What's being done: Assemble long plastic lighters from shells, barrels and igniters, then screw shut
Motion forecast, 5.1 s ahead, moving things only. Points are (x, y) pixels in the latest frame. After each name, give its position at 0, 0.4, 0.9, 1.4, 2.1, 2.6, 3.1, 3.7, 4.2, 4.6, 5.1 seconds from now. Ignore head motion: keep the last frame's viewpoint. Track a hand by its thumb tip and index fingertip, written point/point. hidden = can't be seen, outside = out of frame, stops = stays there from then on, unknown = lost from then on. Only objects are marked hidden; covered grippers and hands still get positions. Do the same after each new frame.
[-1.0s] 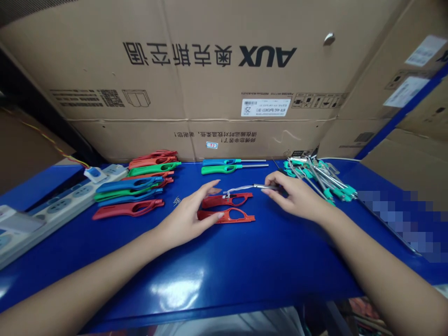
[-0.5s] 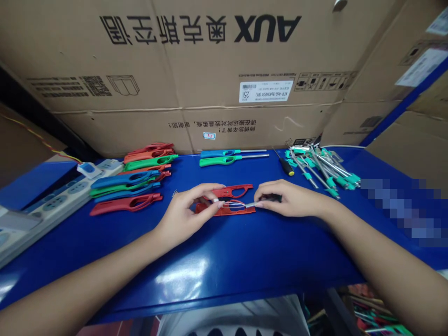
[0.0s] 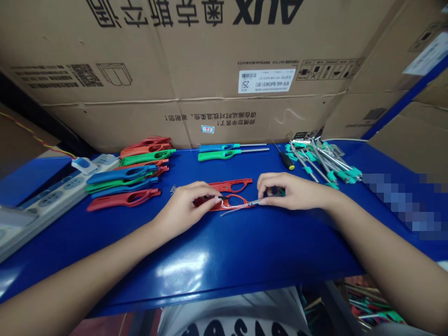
red lighter base shell half: (221, 203) (222, 204) (222, 204) (222, 206) (223, 205) (223, 206) (222, 209) (226, 210) (227, 210) stops
left hand: (220, 199)/(222, 198) (220, 202)/(223, 201) (221, 203)/(224, 203) (221, 203)/(225, 203) (220, 207)/(221, 205) (215, 212)/(222, 203) (222, 216)/(231, 201) (226, 219)/(235, 208) (222, 217)/(232, 207) (221, 219)/(238, 211) (219, 219)/(237, 213)
right hand: (261, 204)/(263, 204) (263, 203)/(261, 206) (262, 201)/(266, 208) (266, 202)/(268, 212) (262, 203)/(267, 209) (263, 203)/(266, 207) (244, 204)/(244, 205) (249, 202)/(245, 203) (252, 210)/(248, 208) (254, 209)/(252, 208) (251, 204)/(249, 208)

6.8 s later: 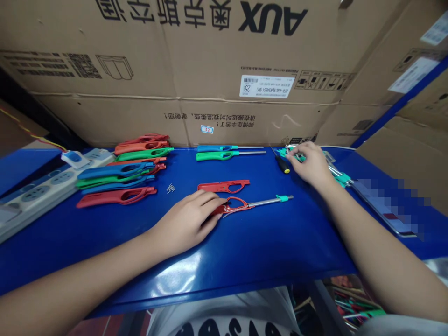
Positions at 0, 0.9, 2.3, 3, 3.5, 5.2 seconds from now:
red lighter base shell half: (224, 207) (218, 211) (216, 215) (221, 210) stops
metal barrel with wires and green collar: (268, 201) (259, 200) (282, 198) hidden hidden (272, 206)
small green trigger piece: (300, 157) (236, 203) (229, 210) (235, 211) stops
left hand: (219, 214)/(230, 204) (218, 217)/(224, 208) (220, 219)/(226, 210) (223, 221)/(235, 212) (217, 222)/(234, 210) (215, 218)/(225, 209)
right hand: (287, 156)/(288, 158) (246, 204)/(247, 206) (241, 213)/(240, 216) (247, 199)/(244, 203) (245, 199)/(243, 202) unknown

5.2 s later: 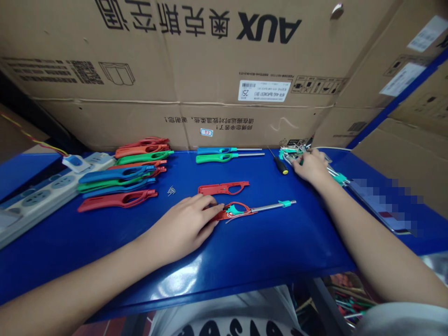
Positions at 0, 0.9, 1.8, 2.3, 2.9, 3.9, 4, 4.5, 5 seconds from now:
metal barrel with wires and green collar: (272, 206) (283, 201) stops
short silver igniter with white tip: hidden (218, 191) (217, 197) (213, 199) (216, 203) stops
left hand: (216, 220)/(226, 210) (222, 198)/(228, 200) (215, 191)/(221, 206) (220, 197)/(216, 202) (225, 205)/(222, 205) (226, 207)/(223, 207) stops

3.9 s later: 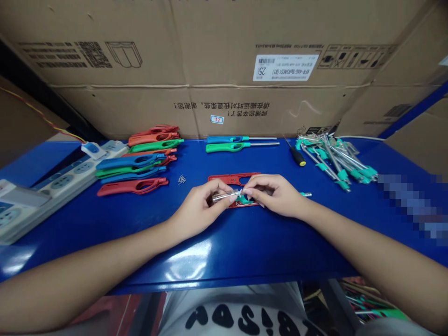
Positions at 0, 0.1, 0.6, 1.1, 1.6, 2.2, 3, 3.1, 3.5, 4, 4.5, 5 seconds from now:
short silver igniter with white tip: (226, 195) (226, 195) (226, 196) (227, 196) (228, 199) (229, 197) (230, 199) (230, 198) (231, 196) (231, 196) (232, 198) (223, 205)
left hand: (237, 198)/(233, 198) (237, 198)/(233, 198) (237, 198)/(233, 198) (238, 200)/(234, 200) (240, 203)/(235, 203) (237, 200)/(237, 196) (240, 202)/(241, 200) (239, 202)/(240, 198) (236, 200)/(237, 195) (236, 200)/(237, 195) (237, 201)/(238, 202) (226, 211)/(227, 207)
right hand: (242, 193)/(246, 198) (243, 192)/(245, 197) (244, 192)/(246, 197) (242, 195)/(247, 199) (242, 195)/(247, 201) (242, 190)/(248, 194) (240, 194)/(246, 198) (241, 192)/(246, 197) (241, 191)/(246, 198) (242, 189)/(245, 193) (241, 195)/(246, 198) (246, 179)/(247, 188)

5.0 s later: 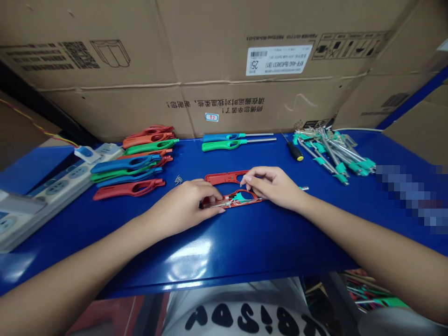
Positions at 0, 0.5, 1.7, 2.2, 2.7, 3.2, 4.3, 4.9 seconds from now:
red lighter base shell half: (230, 202) (226, 204) (219, 205) (220, 204) (222, 203) (226, 201) (231, 199) (231, 199)
metal barrel with wires and green collar: (303, 189) (303, 189) (287, 192) (289, 190) (260, 196) hidden hidden hidden
left hand: (223, 210)/(224, 206) (223, 206)/(225, 207) (222, 206)/(224, 206) (225, 206)/(224, 210) (225, 207)/(229, 203) (225, 207)/(227, 206) (231, 215)/(241, 205) (227, 207)/(242, 205)
right hand: (241, 177)/(244, 186) (240, 181)/(240, 189) (242, 211)/(226, 210) (243, 199)/(233, 198) (254, 200)/(250, 201) (251, 199)/(250, 201) (251, 199)/(249, 202) (254, 190)/(246, 191)

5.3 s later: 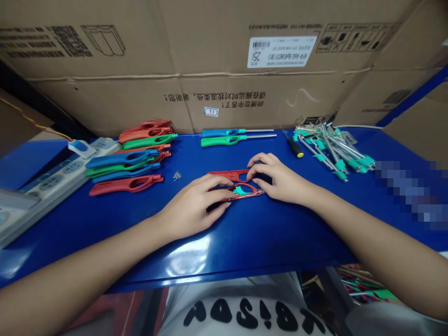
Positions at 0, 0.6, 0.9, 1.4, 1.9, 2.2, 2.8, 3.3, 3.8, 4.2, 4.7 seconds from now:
red lighter base shell half: (233, 194) (235, 196) (232, 198) (232, 198) (232, 199) (232, 196) (231, 185) (231, 189) (230, 192) (225, 199) (221, 186)
red lighter cover shell half: (232, 175) (231, 185) (230, 188) (231, 192) (231, 192) (231, 191) (231, 181) (231, 185) (230, 187) (225, 195) (221, 182)
metal barrel with wires and green collar: hidden (266, 191) (268, 189) (302, 183) (302, 183) (304, 180) (306, 175) (304, 175) (296, 174) (290, 173) hidden
left hand: (228, 200)/(240, 197) (226, 197)/(231, 182) (222, 196)/(228, 185) (223, 204)/(226, 192) (221, 203)/(224, 195) (218, 199)/(224, 189) (222, 189)/(226, 183) (227, 195)/(228, 186) (225, 196)/(232, 180) (231, 204)/(236, 193) (222, 193)/(226, 179)
right hand: (255, 179)/(249, 181) (245, 175)/(248, 171) (243, 196)/(236, 180) (244, 198)/(236, 186) (243, 200)/(236, 186) (246, 197)/(239, 186) (247, 185)/(245, 180) (244, 190)/(249, 186) (249, 185)/(242, 180) (247, 193)/(234, 191) (250, 182)/(242, 176)

